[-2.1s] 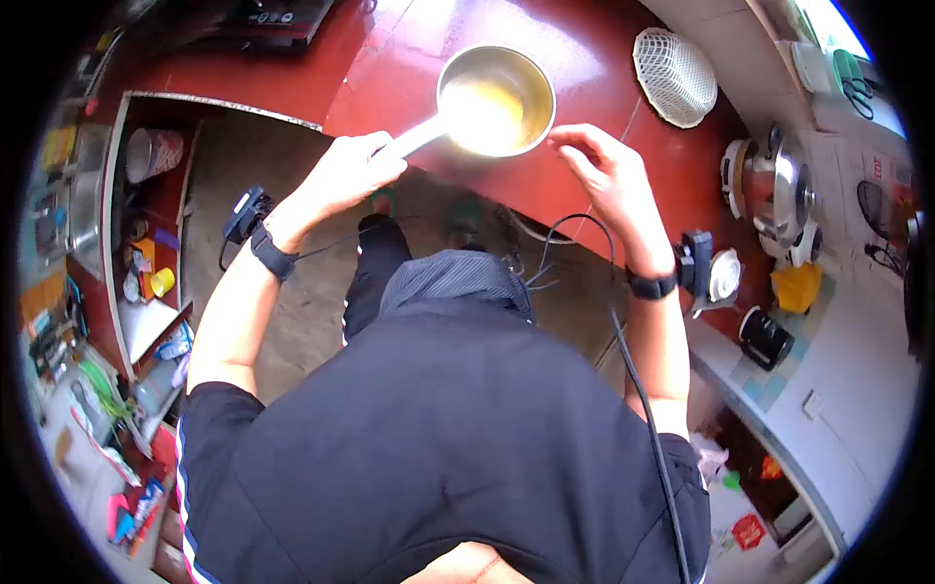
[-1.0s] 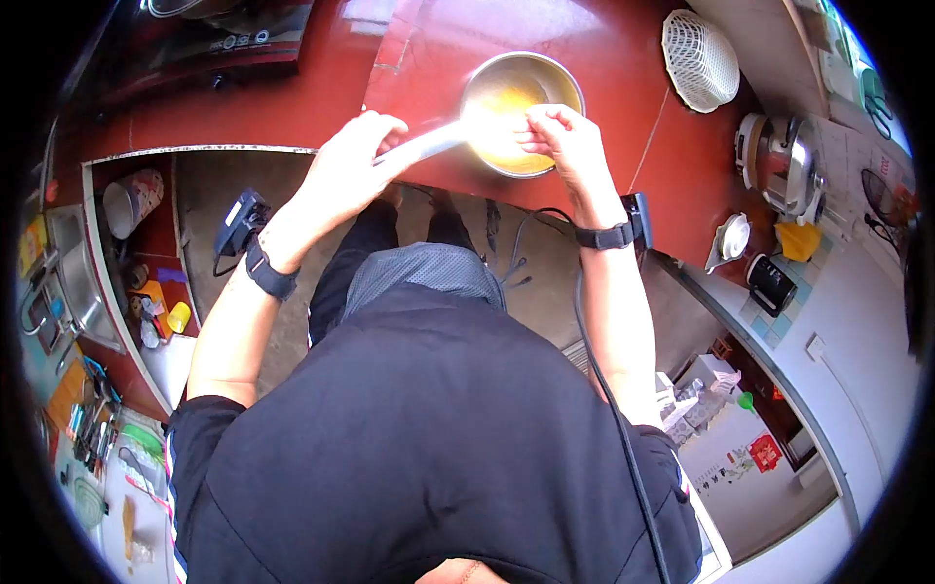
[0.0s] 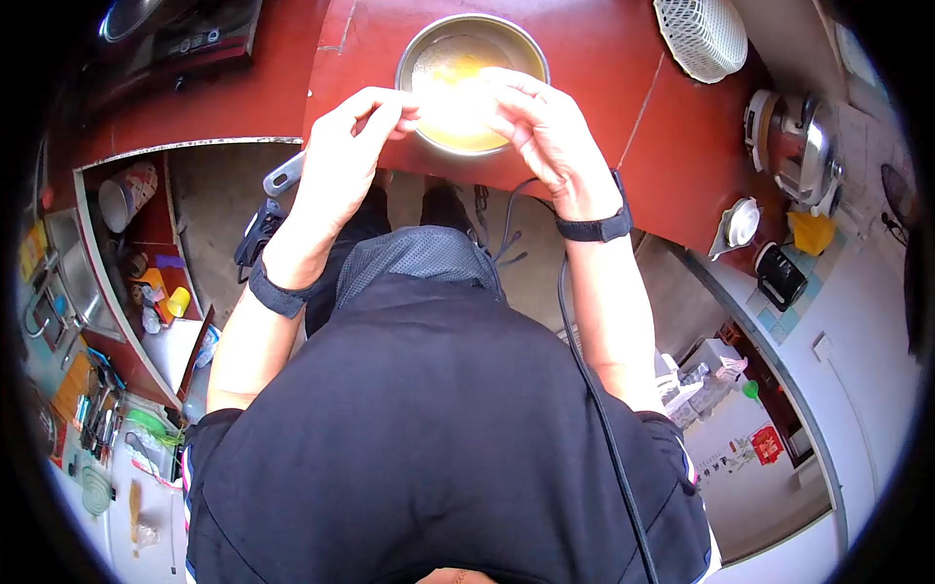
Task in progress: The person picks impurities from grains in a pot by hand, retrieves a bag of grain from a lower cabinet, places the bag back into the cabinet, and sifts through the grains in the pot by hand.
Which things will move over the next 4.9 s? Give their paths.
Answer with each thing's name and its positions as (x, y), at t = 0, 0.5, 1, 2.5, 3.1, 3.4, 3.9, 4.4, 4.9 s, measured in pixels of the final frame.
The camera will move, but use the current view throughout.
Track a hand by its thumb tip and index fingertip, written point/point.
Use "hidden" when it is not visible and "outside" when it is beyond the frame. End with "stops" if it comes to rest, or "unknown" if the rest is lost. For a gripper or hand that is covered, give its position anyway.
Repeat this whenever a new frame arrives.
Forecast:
left hand: (396, 104)/(415, 105) (415, 98)/(431, 99) (424, 105)/(439, 103) (495, 110)/(493, 97) (424, 71)/(447, 77) (393, 75)/(415, 84) (383, 95)/(402, 102) (397, 91)/(412, 99) (407, 91)/(422, 99)
right hand: (502, 90)/(484, 74) (514, 92)/(491, 67) (515, 104)/(494, 65) (537, 117)/(498, 81) (504, 91)/(498, 72) (486, 89)/(490, 82) (440, 74)/(443, 63) (482, 78)/(469, 76) (491, 82)/(472, 73)

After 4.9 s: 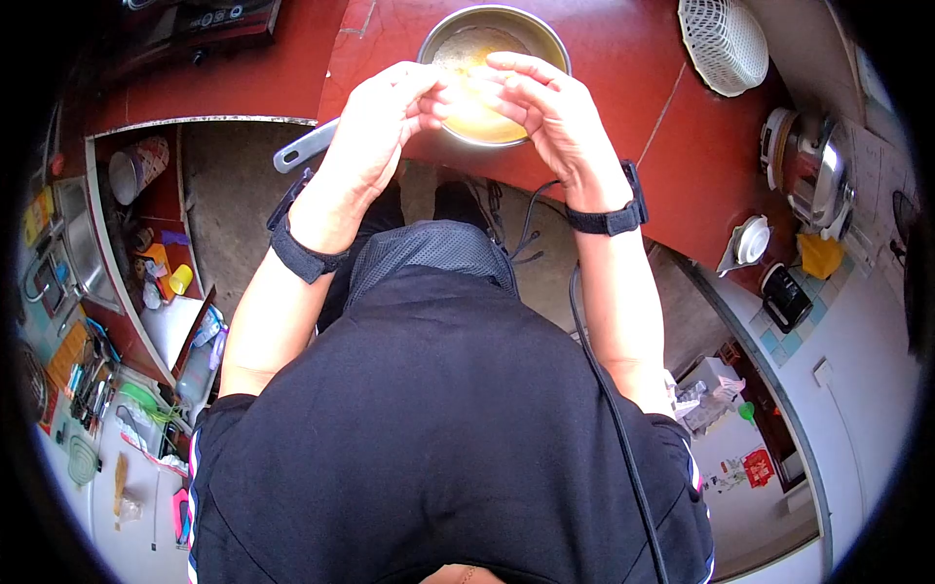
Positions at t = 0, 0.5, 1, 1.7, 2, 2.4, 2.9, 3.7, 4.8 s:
right hand: (513, 72)/(494, 62) (514, 74)/(497, 67) (530, 73)/(501, 69) (517, 81)/(503, 76) (521, 84)/(497, 78) (513, 88)/(490, 84) (511, 76)/(502, 67) (490, 76)/(481, 85) (502, 77)/(484, 57)

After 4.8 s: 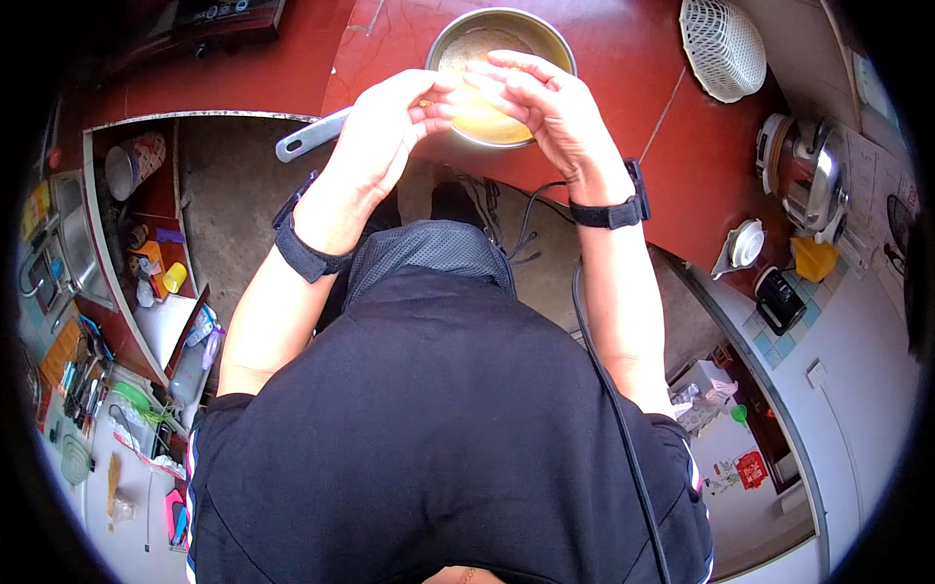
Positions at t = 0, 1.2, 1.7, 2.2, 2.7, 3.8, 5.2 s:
left hand: (423, 74)/(448, 82) (417, 68)/(452, 72) (401, 78)/(432, 80) (404, 80)/(437, 83) (427, 73)/(460, 77) (457, 63)/(500, 72) (410, 72)/(444, 74)
right hand: (511, 78)/(492, 58) (512, 81)/(510, 62) (517, 76)/(512, 70) (481, 54)/(488, 49) (527, 75)/(511, 74) (547, 72)/(532, 77) (524, 72)/(508, 60)

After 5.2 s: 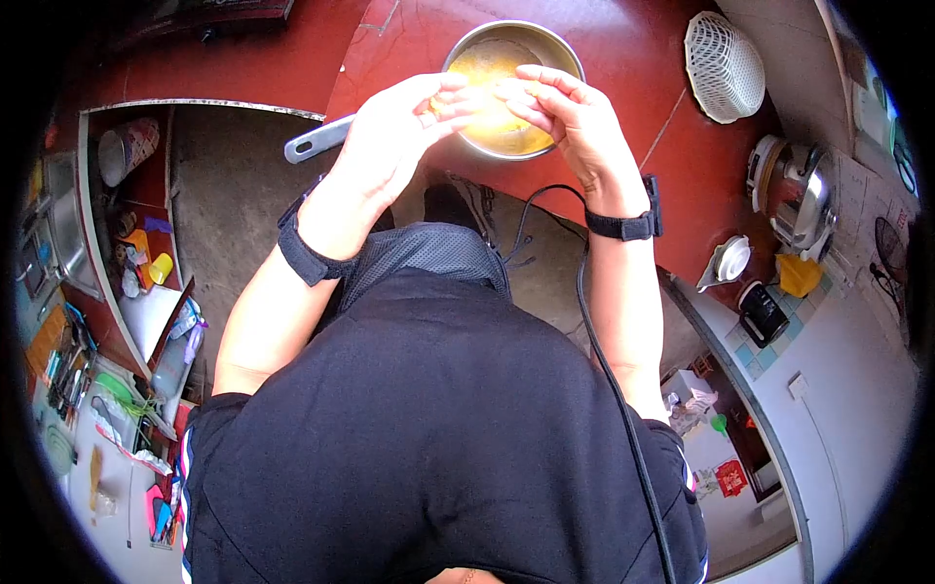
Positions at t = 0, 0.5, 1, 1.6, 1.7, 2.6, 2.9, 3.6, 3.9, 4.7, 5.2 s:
small clump of yellow grain impurities: (428, 107) (432, 108) (436, 110) hidden hidden hidden (424, 109) (426, 112) (427, 112) (407, 118) (406, 121)
left hand: (428, 78)/(460, 83) (432, 80)/(464, 85) (436, 82)/(466, 88) (475, 80)/(505, 80) (471, 74)/(505, 79) unknown
right hand: (538, 88)/(521, 73) (540, 90)/(522, 78) (546, 95)/(527, 79) (532, 100)/(518, 91) (541, 94)/(526, 84) (524, 118)/(518, 115) (518, 77)/(517, 68) (521, 68)/(523, 72) (534, 80)/(518, 82) (530, 73)/(525, 60) (517, 87)/(517, 79)

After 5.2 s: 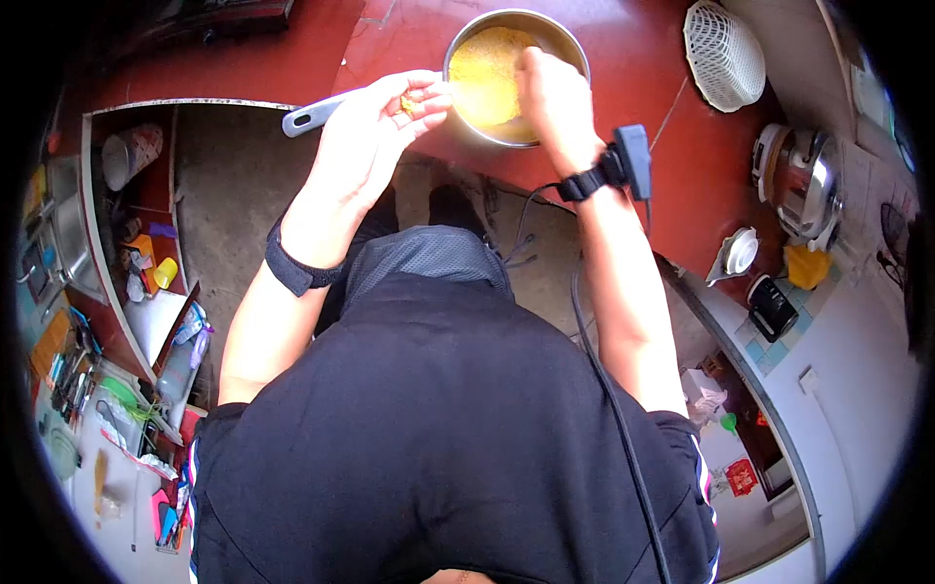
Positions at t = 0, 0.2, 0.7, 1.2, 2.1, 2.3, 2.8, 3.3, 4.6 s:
right hand: (519, 74)/(518, 67) (486, 78)/(485, 63) (492, 73)/(490, 67) (527, 62)/(527, 59) (531, 85)/(534, 81) (503, 65)/(504, 53) (517, 87)/(511, 80) (547, 77)/(545, 63) (533, 67)/(537, 66)

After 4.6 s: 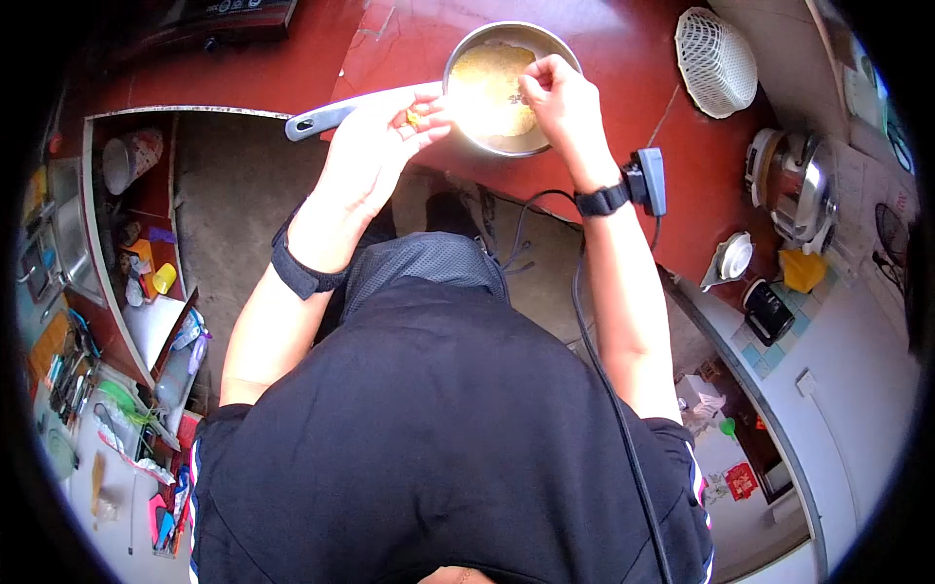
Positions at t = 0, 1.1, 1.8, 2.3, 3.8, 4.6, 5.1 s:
small clump of yellow grain impurities: (413, 117) (429, 118) (432, 116) (432, 113) (421, 118) (416, 116) (410, 115)
left hand: (405, 89)/(435, 93) (420, 90)/(449, 95) (426, 89)/(452, 94) (426, 86)/(453, 90) (410, 90)/(444, 93) (404, 90)/(435, 91) (396, 88)/(430, 87)
right hand: (524, 78)/(528, 77) (535, 89)/(521, 75) (539, 89)/(524, 76) (540, 86)/(527, 77) (489, 80)/(477, 63) (521, 90)/(515, 80) (548, 77)/(535, 66)

